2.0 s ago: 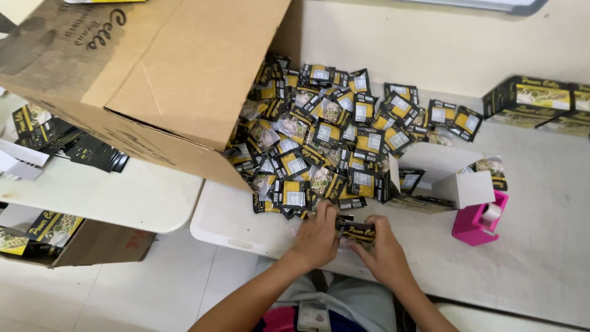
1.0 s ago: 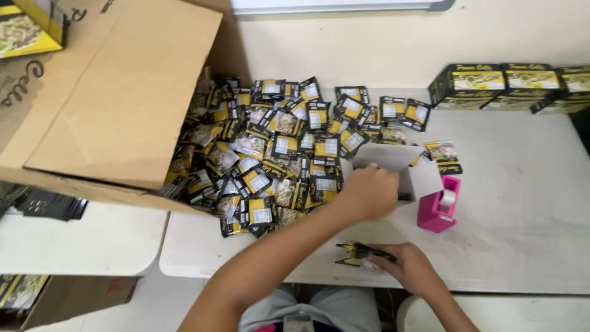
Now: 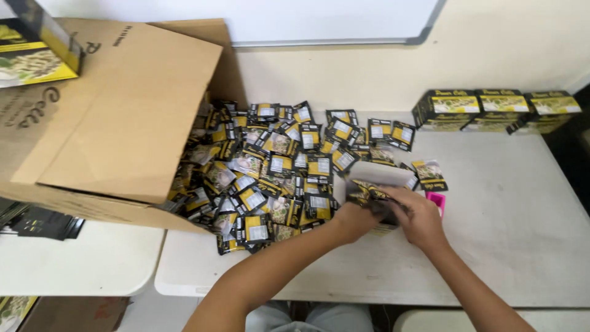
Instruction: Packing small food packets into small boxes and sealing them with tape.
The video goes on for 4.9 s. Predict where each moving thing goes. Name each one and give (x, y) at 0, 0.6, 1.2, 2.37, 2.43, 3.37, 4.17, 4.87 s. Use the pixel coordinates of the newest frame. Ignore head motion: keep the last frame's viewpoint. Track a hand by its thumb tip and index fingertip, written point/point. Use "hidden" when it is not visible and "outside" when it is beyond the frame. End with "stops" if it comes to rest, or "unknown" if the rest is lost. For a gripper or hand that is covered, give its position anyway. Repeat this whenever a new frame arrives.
small black and yellow Power Cells box: (380, 196) (379, 208) (382, 202) (399, 209) (395, 199) (393, 205) stops
stack of black and yellow food packets: (371, 196) (383, 217) (384, 216) hidden hidden hidden hidden hidden
stack of black and yellow food packets: hidden hidden hidden hidden hidden (338, 262) (316, 277) (299, 263)
left hand: (366, 223)/(380, 214) (364, 222)/(365, 212) (360, 233)/(361, 209) (378, 218)/(382, 196) (369, 223)/(374, 194) (326, 286)/(326, 258) (238, 299)/(258, 280) (259, 274)/(244, 251)
right hand: (388, 204)/(383, 187) (384, 244)/(371, 197) (381, 231)/(390, 216) (398, 230)/(405, 201) (412, 229)/(417, 212) (338, 270)/(339, 247) (282, 249)/(286, 224) (295, 249)/(299, 229)

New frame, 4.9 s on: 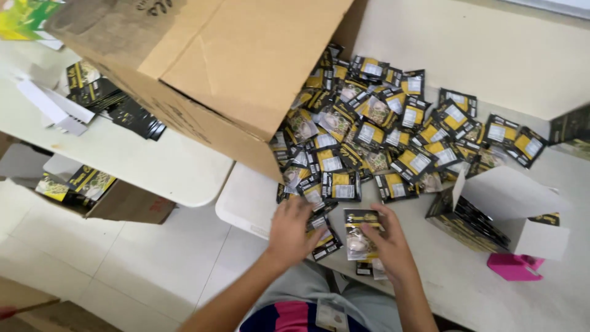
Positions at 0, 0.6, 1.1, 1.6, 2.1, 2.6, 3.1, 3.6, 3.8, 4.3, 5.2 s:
small black and yellow Power Cells box: (484, 217) (484, 217) (484, 217) (490, 220) (497, 220) (499, 212) stops
stack of black and yellow food packets: (363, 240) (381, 263) (412, 248) (518, 219) (497, 228) hidden hidden hidden hidden hidden hidden
stack of black and yellow food packets: hidden hidden hidden hidden hidden hidden (323, 229) (375, 253) (385, 255) (364, 221) (503, 200)
black and yellow food packets: hidden hidden hidden hidden hidden hidden (369, 247) (400, 284) (390, 277) (396, 245) (417, 280)
left hand: (326, 237)/(317, 210) (364, 267)/(372, 231) (390, 252)/(397, 233) (493, 209)/(501, 205) (481, 220)/(479, 217) (480, 233)/(494, 210) (330, 268)/(333, 226) (376, 264)/(371, 219) (377, 259)/(390, 228) (364, 230)/(366, 201) (499, 203)/(506, 187)
right hand: (366, 226)/(374, 207) (387, 276)/(395, 233) (417, 259)/(425, 238) (527, 232)/(544, 215) (500, 239)/(499, 214) (506, 217)/(511, 203) (343, 279)/(362, 247) (403, 283)/(412, 264) (378, 286)/(407, 252) (379, 257)/(412, 221) (420, 292)/(425, 270)

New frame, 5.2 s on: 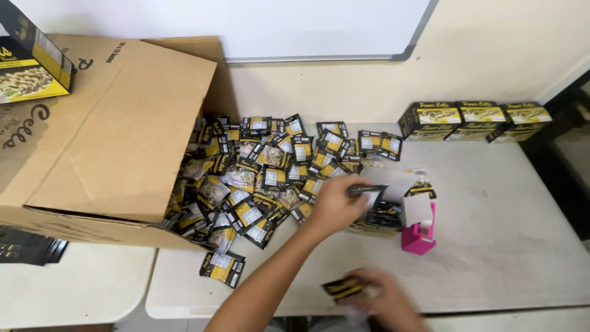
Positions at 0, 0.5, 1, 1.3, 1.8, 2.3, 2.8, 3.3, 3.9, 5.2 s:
small black and yellow Power Cells box: (385, 210) (373, 203) (362, 232) (362, 246) (351, 241) (351, 241) (357, 240) (317, 263) (317, 263) (318, 250)
pink tape dispenser: (419, 235) (419, 235) (419, 235) (419, 235) (419, 235) (419, 235) (419, 235) (419, 235) (419, 235) (389, 239)
black and yellow food packets: (346, 290) (384, 195) hidden hidden hidden hidden hidden hidden hidden hidden
black and yellow food packet: (222, 267) (222, 267) (222, 267) (222, 267) (229, 294) (292, 268) (353, 242) hidden hidden hidden
left hand: (365, 198)/(365, 183) (369, 187)/(368, 186) (363, 234)/(359, 228) (359, 257)/(354, 246) (238, 312)/(243, 285) (291, 242)/(310, 225) (336, 238)/(331, 219) (301, 309)/(305, 277) (301, 289)/(310, 272) (374, 267)/(402, 221)
right hand: (352, 299)/(349, 277) (385, 197)/(386, 189) (370, 239)/(367, 215) (366, 262)/(360, 238) (367, 258)/(369, 234) (357, 258)/(358, 233) (398, 252)/(397, 233) (349, 297)/(340, 272) (336, 288)/(331, 271) (399, 247)/(398, 246)

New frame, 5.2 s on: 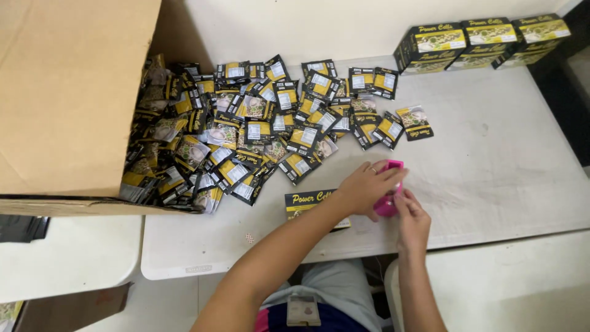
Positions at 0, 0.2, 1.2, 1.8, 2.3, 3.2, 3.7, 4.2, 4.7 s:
small black and yellow Power Cells box: (313, 208) (313, 208) (320, 209) (320, 207) (327, 215) (424, 131) (563, 45) (546, 43) (523, 43)
left hand: (374, 220)/(405, 170) (374, 210)/(395, 170) (320, 235)/(321, 211) (318, 231)/(322, 212) (322, 244)/(328, 222) (332, 168)/(336, 153) unknown
right hand: (400, 197)/(398, 194) (400, 201)/(398, 199) (338, 245)/(355, 213) (329, 231)/(350, 202) (332, 237)/(353, 209) (442, 157)/(440, 106) (515, 74)/(556, 49) (515, 63)/(547, 45) (441, 42)/(470, 21)

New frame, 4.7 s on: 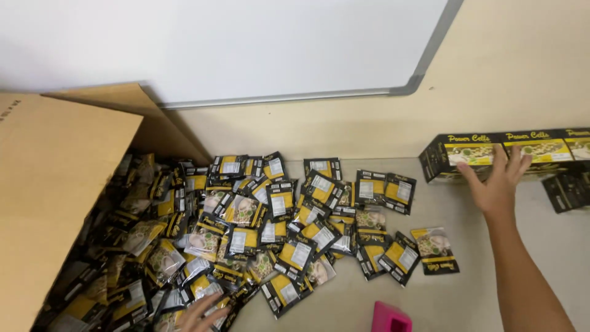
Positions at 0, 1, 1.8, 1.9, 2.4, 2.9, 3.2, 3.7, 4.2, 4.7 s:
small black and yellow Power Cells box: hidden outside outside outside outside outside (356, 233) (370, 237) stops
left hand: (222, 321)/(227, 307) (235, 290)/(202, 262) outside outside outside outside/(222, 330) (233, 318)/(234, 290) (237, 329)/(228, 280) outside outside
right hand: (459, 168)/(497, 146) (295, 267)/(306, 232) (201, 277)/(197, 239) (204, 276)/(198, 235) outside outside (329, 325)/(338, 304) outside outside/(332, 330) outside/(229, 299)

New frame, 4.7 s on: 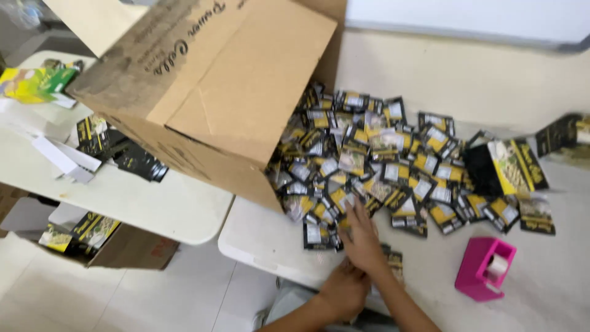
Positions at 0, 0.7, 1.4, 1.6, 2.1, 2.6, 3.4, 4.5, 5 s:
small black and yellow Power Cells box: (505, 167) (505, 167) (505, 167) (505, 167) (502, 175) (461, 193) (446, 207) (457, 205) (466, 210)
stack of black and yellow food packets: (389, 266) (385, 273) (393, 272) (390, 276) (389, 278) (389, 278) (389, 278) (434, 259) (460, 226)
left hand: (365, 287)/(371, 268) (344, 242)/(341, 212) (369, 280)/(368, 240) (370, 282)/(372, 237) (373, 263)/(368, 222) (422, 209)/(382, 170) (401, 194)/(398, 203) (416, 258)/(425, 247) (436, 239)/(430, 220)
right hand: (341, 228)/(351, 202) (433, 273)/(455, 264) (375, 313)/(389, 280) (388, 296)/(411, 260) (552, 186)/(542, 190) (469, 219)/(506, 205) (479, 232)/(478, 222) (437, 268)/(444, 253) (464, 245)/(474, 223)

